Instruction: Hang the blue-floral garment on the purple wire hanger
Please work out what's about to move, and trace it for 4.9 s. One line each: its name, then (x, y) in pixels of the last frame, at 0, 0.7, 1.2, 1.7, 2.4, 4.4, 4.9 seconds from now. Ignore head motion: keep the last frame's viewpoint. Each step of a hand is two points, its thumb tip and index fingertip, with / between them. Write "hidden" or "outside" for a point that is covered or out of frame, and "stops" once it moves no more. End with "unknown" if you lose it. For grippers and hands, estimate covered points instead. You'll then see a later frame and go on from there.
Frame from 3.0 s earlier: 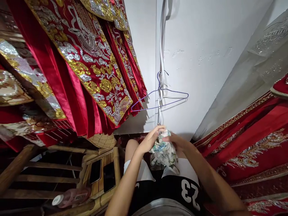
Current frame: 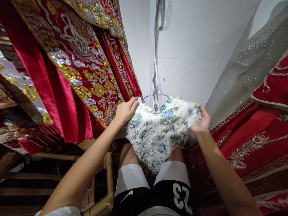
white garment with blue floral print: (158, 131) (116, 168) (152, 121) (153, 130) (151, 129) (157, 158) (153, 142)
purple wire hanger: (156, 98) (122, 131) (169, 94) (157, 103) stops
left hand: (137, 103)/(137, 100) (142, 100)/(144, 117) (132, 122)/(137, 121) (145, 147)/(147, 144) (157, 155)/(157, 153) (159, 140)/(160, 132) (133, 149)/(135, 149)
right hand: (198, 103)/(182, 101) (155, 134)/(151, 115) (183, 108)/(189, 104) (167, 138)/(161, 133) (156, 153)/(156, 162) (160, 142)/(156, 146) (161, 117)/(159, 116)

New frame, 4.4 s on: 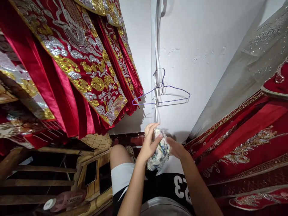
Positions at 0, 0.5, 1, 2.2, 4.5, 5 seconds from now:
white garment with blue floral print: (159, 152) (154, 137) (159, 131) (160, 127) (150, 128) (156, 123)
purple wire hanger: (162, 93) (162, 93) (168, 96) (159, 93) (156, 97) (156, 97)
left hand: (161, 135)/(162, 126) (135, 143)/(137, 144) (131, 112)/(135, 105) (134, 97)/(135, 100) unknown
right hand: (162, 136)/(158, 140) (163, 112)/(161, 111) (179, 117)/(177, 116) (197, 102)/(188, 105) (156, 147)/(157, 158) (158, 150)/(157, 156)

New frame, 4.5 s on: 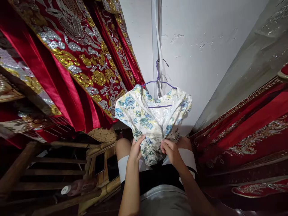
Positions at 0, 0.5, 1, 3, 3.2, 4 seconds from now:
white garment with blue floral print: (153, 121) (160, 117) (160, 117) (169, 141) (167, 147) (161, 127)
right hand: (160, 140)/(161, 150) (162, 143)/(161, 148) (164, 95)/(163, 101) unknown

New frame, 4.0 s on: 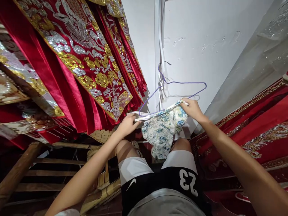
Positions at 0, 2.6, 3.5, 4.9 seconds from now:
white garment with blue floral print: (163, 129) (166, 113) (149, 115) (156, 122)
purple wire hanger: (167, 92) (150, 79) (170, 83) (167, 85)
left hand: (141, 123)/(138, 125) (140, 88)/(138, 95) unknown
right hand: (181, 105)/(179, 106) (205, 78)/(181, 79) (185, 102)/(189, 90) (169, 136)/(172, 144)

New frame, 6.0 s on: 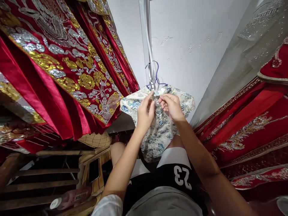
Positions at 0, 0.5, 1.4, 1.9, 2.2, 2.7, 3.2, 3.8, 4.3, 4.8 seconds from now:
white garment with blue floral print: (157, 122) (153, 116) (164, 139) (159, 136) (151, 129) (157, 128) (159, 129) (160, 127) (160, 123) (158, 120)
purple wire hanger: (156, 84) (156, 84) (156, 84) (156, 84) (156, 84) (165, 90) (166, 91) (158, 90) (153, 89) (154, 88)
left hand: (155, 103)/(156, 98) (109, 104)/(114, 104) (169, 142)/(174, 135) (146, 133)/(142, 139) (134, 134)/(129, 139) (127, 105)/(128, 98) (127, 101)/(130, 105) (136, 95)/(141, 93) (131, 90)/(133, 88) (127, 96)/(126, 101)
right hand: (159, 95)/(160, 102) (160, 122)/(160, 128) unknown

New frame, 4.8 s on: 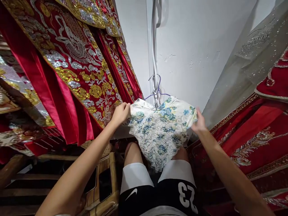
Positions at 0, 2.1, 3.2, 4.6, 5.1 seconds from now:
white garment with blue floral print: (160, 129) (148, 129) (153, 124) (154, 129) (153, 131)
left hand: (131, 104)/(130, 109) (148, 149)/(146, 142) (160, 151)/(160, 152) (151, 103)/(153, 105) (156, 108)/(157, 109)
right hand: (191, 106)/(181, 107) (156, 150)/(157, 158) (157, 151)/(158, 158) (161, 111)/(165, 118) (158, 102)/(160, 111)

